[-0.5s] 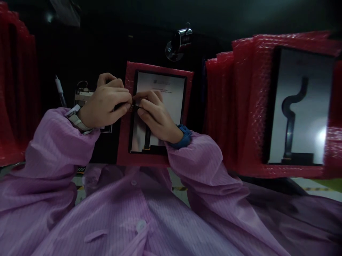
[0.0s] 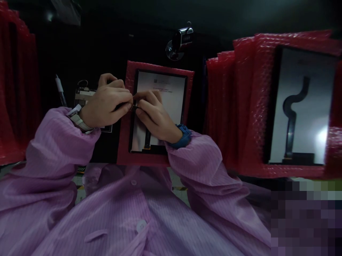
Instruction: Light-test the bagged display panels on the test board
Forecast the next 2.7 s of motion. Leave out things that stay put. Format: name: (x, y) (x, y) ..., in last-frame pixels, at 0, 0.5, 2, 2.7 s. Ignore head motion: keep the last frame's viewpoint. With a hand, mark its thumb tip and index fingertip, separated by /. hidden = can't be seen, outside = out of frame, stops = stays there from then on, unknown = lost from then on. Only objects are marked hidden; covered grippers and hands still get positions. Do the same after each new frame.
orange test ribbon cable: (123, 105) (124, 104) (104, 95) (104, 95)
left hand: (132, 105)/(130, 111) (134, 107)/(129, 113) (108, 129)/(107, 116) (113, 135)/(116, 124)
right hand: (136, 109)/(136, 115) (136, 110)/(137, 116) (155, 98)/(139, 96) (167, 112)/(167, 102)

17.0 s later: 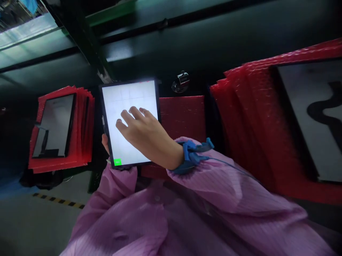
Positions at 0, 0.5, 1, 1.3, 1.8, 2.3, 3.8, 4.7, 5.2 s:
display panel with black flex cable: hidden (133, 125) (154, 134) (163, 135) (164, 137) (164, 137) hidden (171, 131) (171, 131)
orange test ribbon cable: hidden hidden (132, 114) (132, 114) (132, 114) (132, 114) (132, 114) (139, 119) (140, 122)
right hand: (128, 129)/(120, 124) (153, 111)/(142, 105) (150, 82)/(152, 65) (158, 90)/(159, 79) (162, 91)/(162, 81) (163, 90)/(162, 81) unknown

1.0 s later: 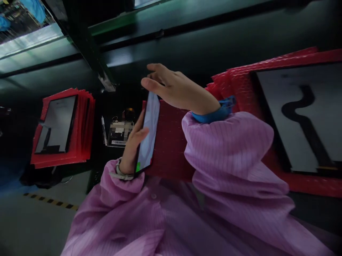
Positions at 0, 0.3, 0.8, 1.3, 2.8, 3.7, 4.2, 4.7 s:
display panel with black flex cable: (148, 132) (157, 134) (159, 135) (158, 135) hidden (166, 131) stops
orange test ribbon cable: (127, 113) (127, 113) (127, 113) (127, 113) (127, 113) (136, 119) (137, 122) (134, 116)
left hand: (144, 126)/(146, 117) (146, 133)/(148, 123) (128, 144)/(129, 136) (126, 146)/(130, 136) (142, 155)/(145, 150) (141, 115)/(142, 119) (142, 121)/(142, 124) (135, 112)/(135, 114)
right hand: (144, 84)/(147, 70) (152, 92)/(154, 82) (156, 93)/(157, 84) (157, 92)/(156, 84) unknown

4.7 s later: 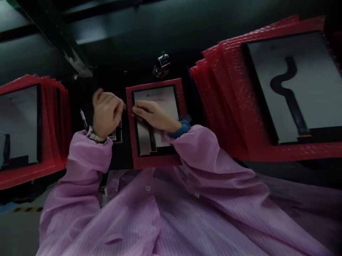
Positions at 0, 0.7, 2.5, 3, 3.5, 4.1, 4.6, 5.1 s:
display panel with black flex cable: (157, 120) (160, 117) outside outside stops
red bubble-wrap bag: (156, 124) (161, 122) (7, 139) stops
display panel with black flex cable: (299, 88) (299, 88) (299, 88) (299, 88) (299, 88) (280, 118) (160, 131) (166, 129)
red bubble-wrap bag: (293, 93) (293, 93) (293, 93) (293, 93) (293, 93) (271, 122) (155, 137) (159, 135)
orange test ribbon cable: (119, 108) (106, 92) stops
left hand: (119, 102)/(120, 105) (150, 147)/(152, 126) outside (99, 154)/(98, 144) (76, 152)/(67, 143) (191, 151)/(193, 141) (162, 153)/(155, 141) (154, 144)/(153, 139)
right hand: (132, 108)/(136, 115) (167, 68)/(161, 70) (145, 96)/(141, 97) (142, 111)/(137, 112) (235, 150)/(247, 144) (222, 168)/(211, 168) (177, 160)/(181, 145) (187, 144)/(187, 127)

